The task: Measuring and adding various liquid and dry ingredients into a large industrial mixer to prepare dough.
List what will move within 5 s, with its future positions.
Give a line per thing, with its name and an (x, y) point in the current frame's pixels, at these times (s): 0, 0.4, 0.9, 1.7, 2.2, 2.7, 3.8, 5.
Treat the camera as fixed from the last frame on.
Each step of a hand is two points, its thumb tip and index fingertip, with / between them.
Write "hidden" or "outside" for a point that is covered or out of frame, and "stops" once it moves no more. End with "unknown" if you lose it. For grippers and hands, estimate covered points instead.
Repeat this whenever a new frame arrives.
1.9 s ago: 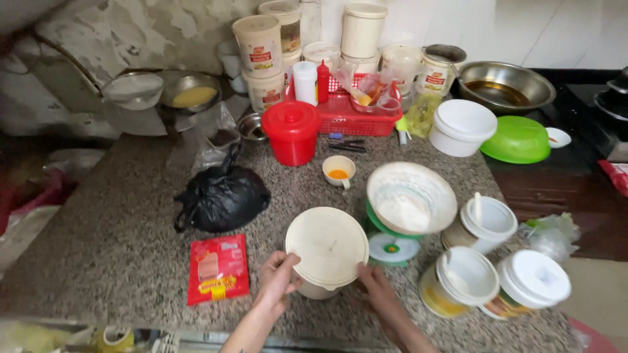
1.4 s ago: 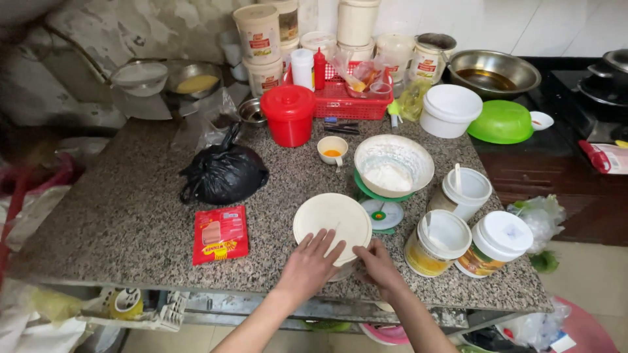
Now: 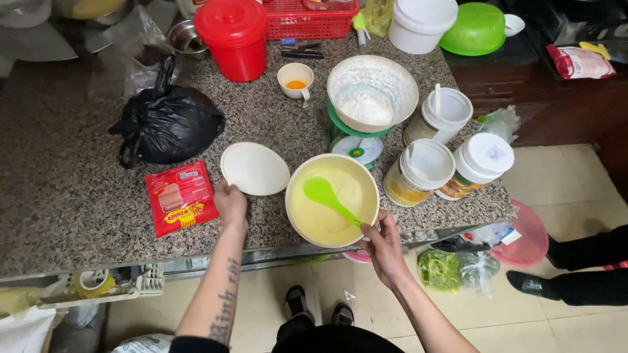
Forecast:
cream plastic tub: (332, 201) (311, 207) (316, 200) (315, 202) (310, 199) (324, 182) (366, 194) (367, 195)
green plastic scoop: (328, 198) (309, 192) (325, 188) (302, 188) (332, 204) (318, 184) (328, 95) (327, 71)
left hand: (231, 186)/(226, 180) (342, 216)/(319, 190) (304, 216)/(308, 204) (280, 213)/(283, 204) (318, 218)/(321, 209) (288, 196)/(293, 187) (328, 125)/(333, 117) (329, 94)/(328, 79)
right hand: (363, 223)/(368, 222) (341, 228)/(351, 228) (344, 220)/(354, 222) (343, 222)/(354, 222) (335, 222)/(350, 224) (350, 199)/(359, 206) (385, 201)/(395, 207) (390, 202)/(401, 206)

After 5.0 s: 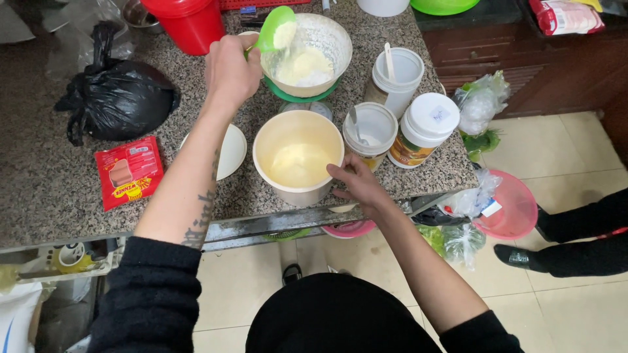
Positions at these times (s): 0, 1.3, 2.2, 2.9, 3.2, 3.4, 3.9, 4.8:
cream plastic tub: (298, 157) (299, 156) (270, 160) (252, 143) (223, 140) (223, 137) (224, 139) (174, 127)
round cream tub lid: (216, 151) (216, 151) (216, 151) (202, 122) (213, 127) (215, 126) (218, 131) (153, 104)
green plastic scoop: (274, 32) (268, 67) (292, 173) (292, 173) hidden hidden hidden hidden
left hand: (253, 50)/(254, 35) (236, 86)/(245, 74) (255, 146)/(260, 149) (184, 128)/(171, 109) (218, 167)/(232, 158) (234, 177)/(239, 165) (246, 131)/(220, 100) (137, 139)/(131, 144)
right hand: (329, 165)/(342, 170) (325, 163)/(339, 170) (304, 171)/(316, 178) (291, 153)/(295, 156) (267, 123)/(263, 136) (273, 101)/(268, 118) (236, 95)/(252, 113) (185, 69)/(205, 85)

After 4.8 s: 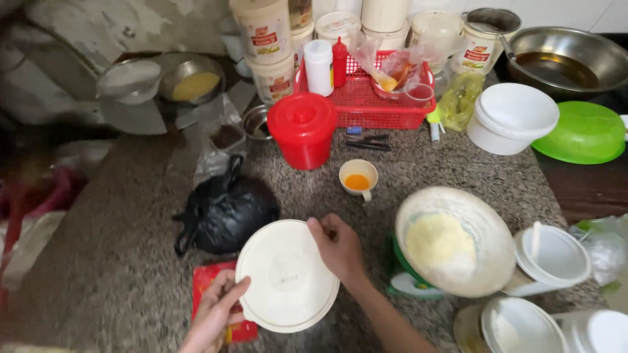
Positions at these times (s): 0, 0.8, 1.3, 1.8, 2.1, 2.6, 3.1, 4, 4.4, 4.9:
cream plastic tub: (289, 277) outside outside (335, 9) (335, 9) (335, 9) (335, 9) hidden hidden hidden
round cream tub lid: (287, 276) outside outside outside hidden hidden hidden hidden hidden hidden
wide white bowl: (454, 241) (454, 241) (454, 241) (454, 241) (454, 241) (454, 241) (456, 250) outside hidden hidden
left hand: (248, 280)/(241, 285) outside outside (322, 71)/(319, 59) (311, 180)/(311, 161) (327, 277)/(324, 252) (329, 336)/(327, 297) outside unknown

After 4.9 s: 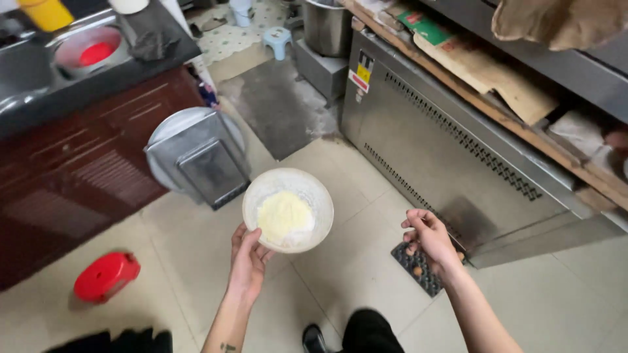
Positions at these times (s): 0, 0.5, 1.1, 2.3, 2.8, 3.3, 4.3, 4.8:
wide white bowl: (287, 210) (270, 69) outside (325, 4) outside outside (325, 40) (393, 146)
left hand: (258, 232)/(249, 222) (249, 77)/(244, 78) outside (327, 4)/outside outside (330, 3)/outside (320, 27)/(324, 30) (397, 129)/(408, 140)
right hand: (410, 214)/(408, 216) (345, 79)/(343, 84) (316, 4)/(315, 11) outside/(324, 2) outside/(318, 5) outside/(316, 6) (317, 57)/(317, 62) (272, 194)/(275, 202)

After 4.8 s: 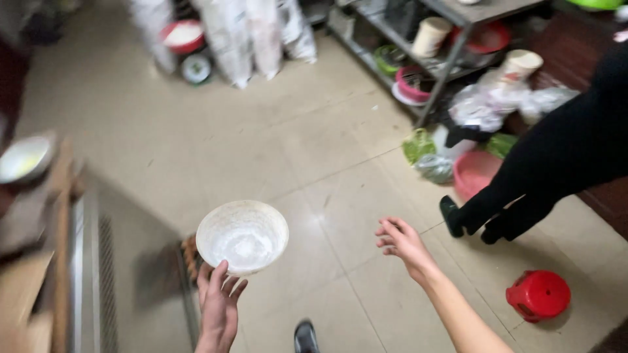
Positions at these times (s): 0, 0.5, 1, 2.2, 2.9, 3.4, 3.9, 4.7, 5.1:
wide white bowl: (242, 236) (309, 43) outside outside outside outside outside hidden hidden
small cream cup with handle: hidden hidden hidden outside outside outside outside (372, 60) (345, 128)
left hand: (224, 264)/(214, 258) (292, 55)/(290, 63) outside outside outside outside outside (407, 69)/(414, 84) (414, 147)/(416, 166)
right hand: (384, 222)/(380, 223) (413, 112)/(411, 117) (409, 26)/(406, 31) outside outside outside outside (348, 80)/(345, 77) (318, 143)/(322, 136)

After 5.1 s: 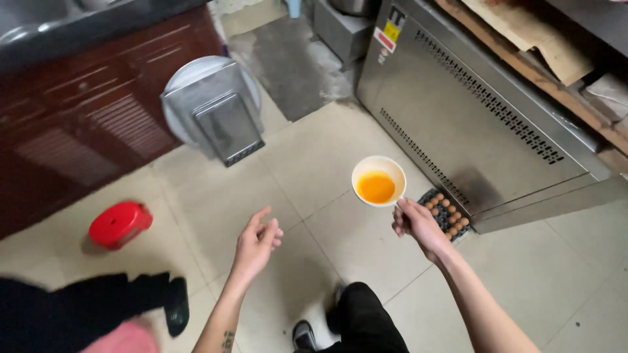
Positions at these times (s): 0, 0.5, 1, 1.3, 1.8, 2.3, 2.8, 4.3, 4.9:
small cream cup with handle: (379, 181) (361, 16) outside outside outside outside outside outside outside
left hand: (274, 221)/(267, 212) (279, 66)/(273, 69) outside outside outside outside outside stops
right hand: (399, 201)/(396, 216) (376, 46)/(375, 59) outside outside outside outside outside outside outside

